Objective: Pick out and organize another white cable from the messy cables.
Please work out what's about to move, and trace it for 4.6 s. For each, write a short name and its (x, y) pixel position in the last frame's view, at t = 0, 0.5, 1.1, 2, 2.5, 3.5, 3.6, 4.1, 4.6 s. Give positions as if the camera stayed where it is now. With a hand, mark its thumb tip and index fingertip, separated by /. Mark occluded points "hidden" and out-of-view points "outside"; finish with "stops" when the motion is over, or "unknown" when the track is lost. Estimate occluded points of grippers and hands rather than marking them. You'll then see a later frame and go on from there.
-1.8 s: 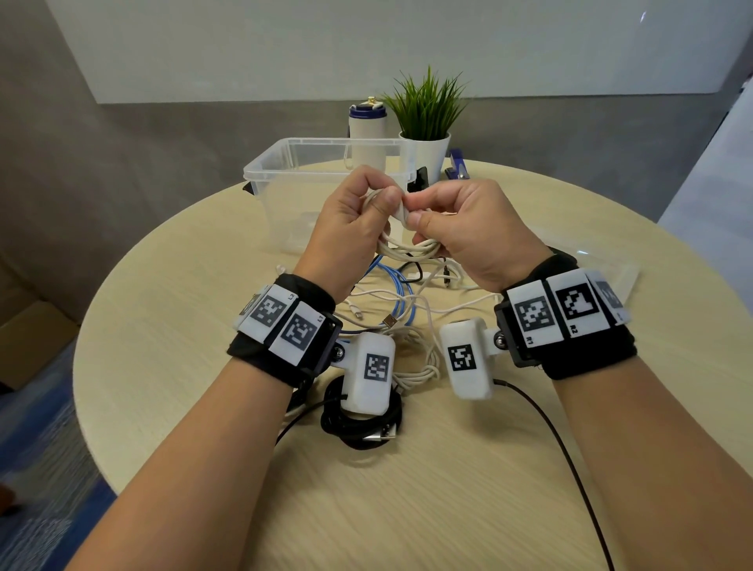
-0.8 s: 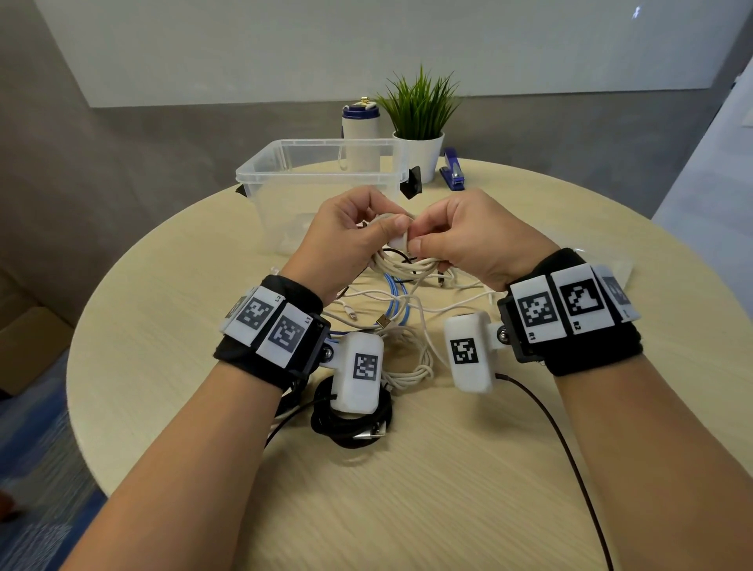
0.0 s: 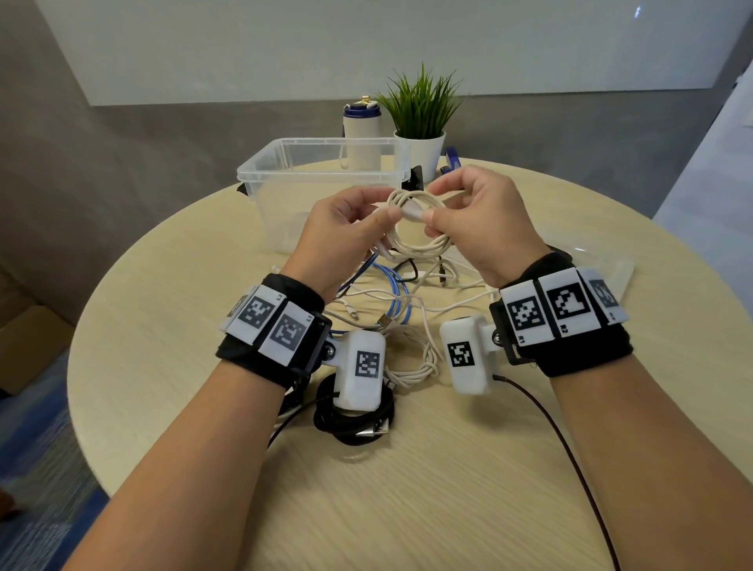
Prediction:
white USB cable: (416, 225) (409, 233) (413, 227) (394, 217) (396, 210) (399, 217) (397, 220) (402, 225) (403, 220)
left hand: (395, 211)/(398, 194) (394, 215)/(395, 205) (392, 212)/(395, 211) (389, 214)/(398, 208) (378, 187)/(396, 188) (382, 175)/(404, 195) (376, 178)/(391, 208) (381, 213)/(391, 206) (384, 204)/(402, 203)
right hand: (420, 213)/(429, 194) (408, 222)/(401, 214) (417, 209)/(409, 209) (403, 221)/(394, 214) (409, 207)/(401, 210) (409, 211)/(412, 213) (407, 213)/(409, 215) (412, 216)/(407, 216) (417, 214)/(404, 210)

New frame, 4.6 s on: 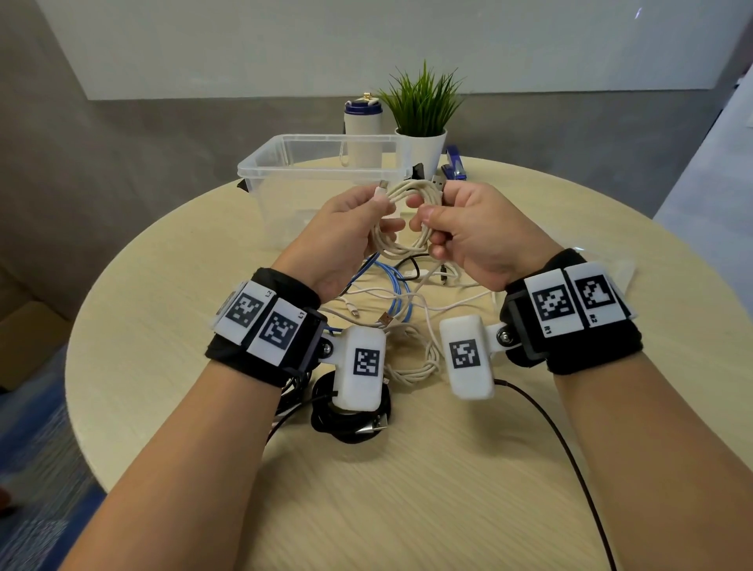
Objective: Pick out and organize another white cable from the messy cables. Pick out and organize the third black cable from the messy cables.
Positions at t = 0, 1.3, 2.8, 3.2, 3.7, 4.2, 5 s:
white USB cable: (405, 218) (398, 225) (415, 225) (403, 234) (411, 218) (359, 219) (180, 348)
thin black USB cable: (409, 267) (409, 267) (409, 267) (409, 267) (409, 267) (409, 267) (284, 304)
left hand: (386, 201)/(404, 201) (351, 184)/(365, 197) (400, 207)/(409, 214) (394, 207)/(400, 193) (387, 208)/(386, 214) (342, 210)/(330, 201) (197, 322)/(203, 322)
right hand: (419, 212)/(407, 207) (412, 223)/(396, 221) (426, 196)/(405, 202) (417, 232)/(409, 218) (427, 220)/(438, 197) (407, 214)/(402, 210) (303, 268)/(322, 276)

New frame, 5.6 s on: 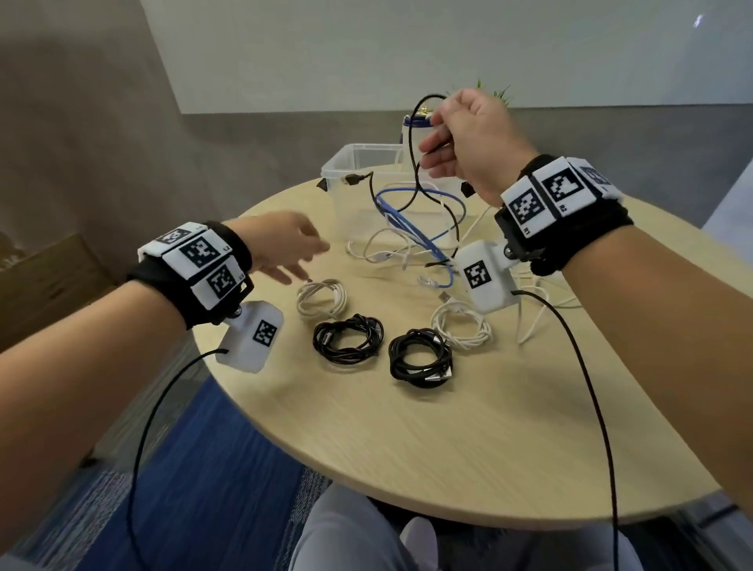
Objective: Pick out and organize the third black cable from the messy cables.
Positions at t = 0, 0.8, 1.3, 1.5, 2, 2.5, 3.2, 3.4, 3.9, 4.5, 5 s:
thin black USB cable: (414, 165) (468, 156) (459, 180) (449, 190) (454, 210) (453, 162) (452, 195) (483, 222) (475, 180) (526, 195) (491, 185)
blue cable: (414, 230) (458, 270) stops
left hand: (328, 242)/(320, 246) (432, 228)/(423, 210) (430, 169)/(434, 183) (432, 165)/(432, 185) (432, 184)/(439, 162) (425, 204)/(429, 218) (420, 239)/(429, 252) (447, 253)/(458, 270) (436, 173)/(439, 193) (471, 241)/(468, 260) (464, 151)/(468, 174)
right hand: (448, 105)/(432, 123) (504, 48)/(486, 72) (480, 150)/(468, 148) (466, 175)/(454, 175) (467, 188)/(460, 187) (487, 179)/(476, 167) (533, 124)/(513, 130) (521, 147)/(501, 146) (493, 157)/(502, 194) (551, 127)/(530, 136) (503, 145)/(510, 185)

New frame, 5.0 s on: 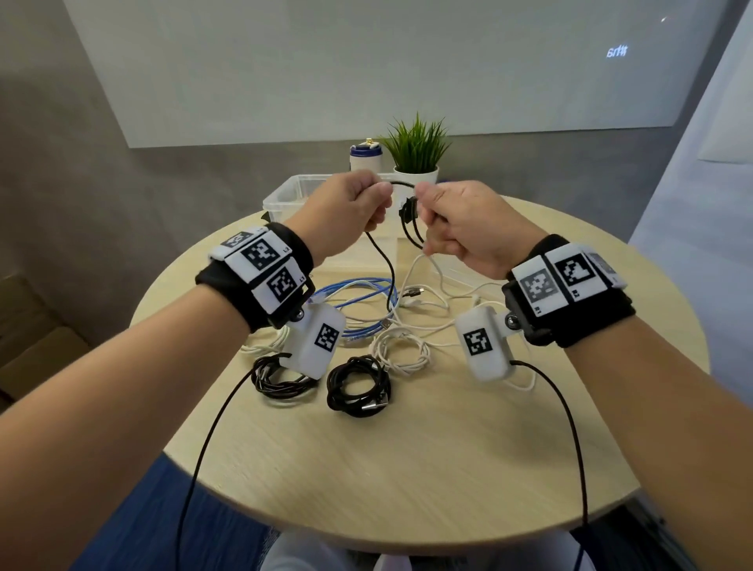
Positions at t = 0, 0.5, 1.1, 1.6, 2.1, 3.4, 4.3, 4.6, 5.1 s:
thin black USB cable: (406, 218) (456, 197) (418, 230) (423, 211) (421, 203) (414, 208) (420, 229) (415, 232) (410, 240)
left hand: (386, 185)/(389, 206) (411, 287)/(408, 298) (404, 208)/(409, 213) (410, 192)/(413, 224) (379, 224)/(392, 226) (426, 277)/(404, 264) (409, 243)/(417, 247) (400, 253)/(396, 261) (348, 225)/(354, 228)
right hand: (416, 180)/(424, 217) (490, 126)/(477, 137) (414, 216)/(422, 245) (432, 168)/(425, 203) (434, 186)/(430, 198) (428, 187)/(422, 203) (423, 209)/(421, 229) (423, 212)/(413, 221) (422, 224)/(413, 232)

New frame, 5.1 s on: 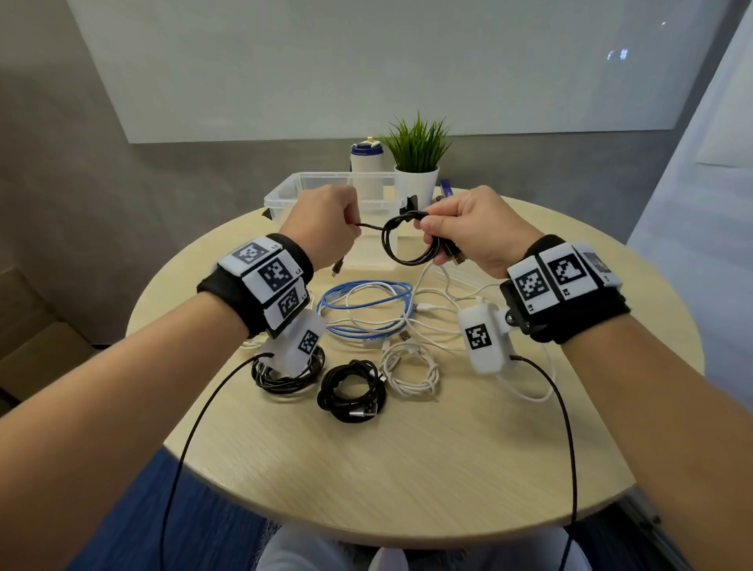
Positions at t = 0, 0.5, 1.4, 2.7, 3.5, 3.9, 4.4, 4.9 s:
thin black USB cable: (411, 238) (407, 233) (397, 212) (385, 247) (384, 255) (391, 251) (393, 234) (383, 256)
left hand: (349, 223)/(355, 225) (363, 228)/(350, 224) (384, 217)/(386, 217) (390, 207)/(386, 239) (394, 223)/(381, 253) (388, 215)/(388, 239) (380, 193)/(379, 219) (391, 213)/(392, 243)
right hand: (423, 222)/(414, 231) (416, 220)/(409, 223) (412, 207)/(410, 207) (400, 239)/(393, 237) (403, 242)/(413, 237) (400, 250)/(418, 236) (402, 224)/(401, 234) (403, 239)/(388, 234)

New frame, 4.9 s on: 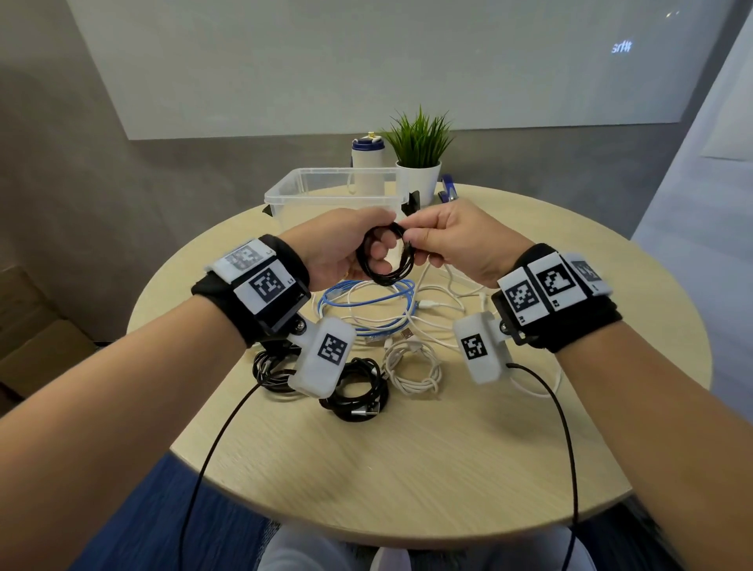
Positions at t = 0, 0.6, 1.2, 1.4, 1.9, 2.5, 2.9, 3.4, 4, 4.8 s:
thin black USB cable: (385, 253) (401, 256) (392, 245) (390, 247) (385, 249) (412, 253) stops
left hand: (393, 209)/(393, 240) (387, 212)/(402, 239) (391, 208)/(391, 227) (388, 211)/(390, 231) (383, 216)/(386, 234) (399, 223)/(401, 219) (399, 230)/(403, 231) (393, 234)/(409, 230) (389, 226)/(394, 226) (397, 219)/(394, 228)
right hand: (405, 236)/(390, 230) (400, 246)/(391, 225) (400, 231)/(391, 218) (398, 238)/(386, 221) (397, 228)/(396, 221) (411, 222)/(419, 215) (417, 234)/(427, 211) (415, 239)/(421, 218) (415, 230)/(425, 210) (418, 226)/(408, 219)

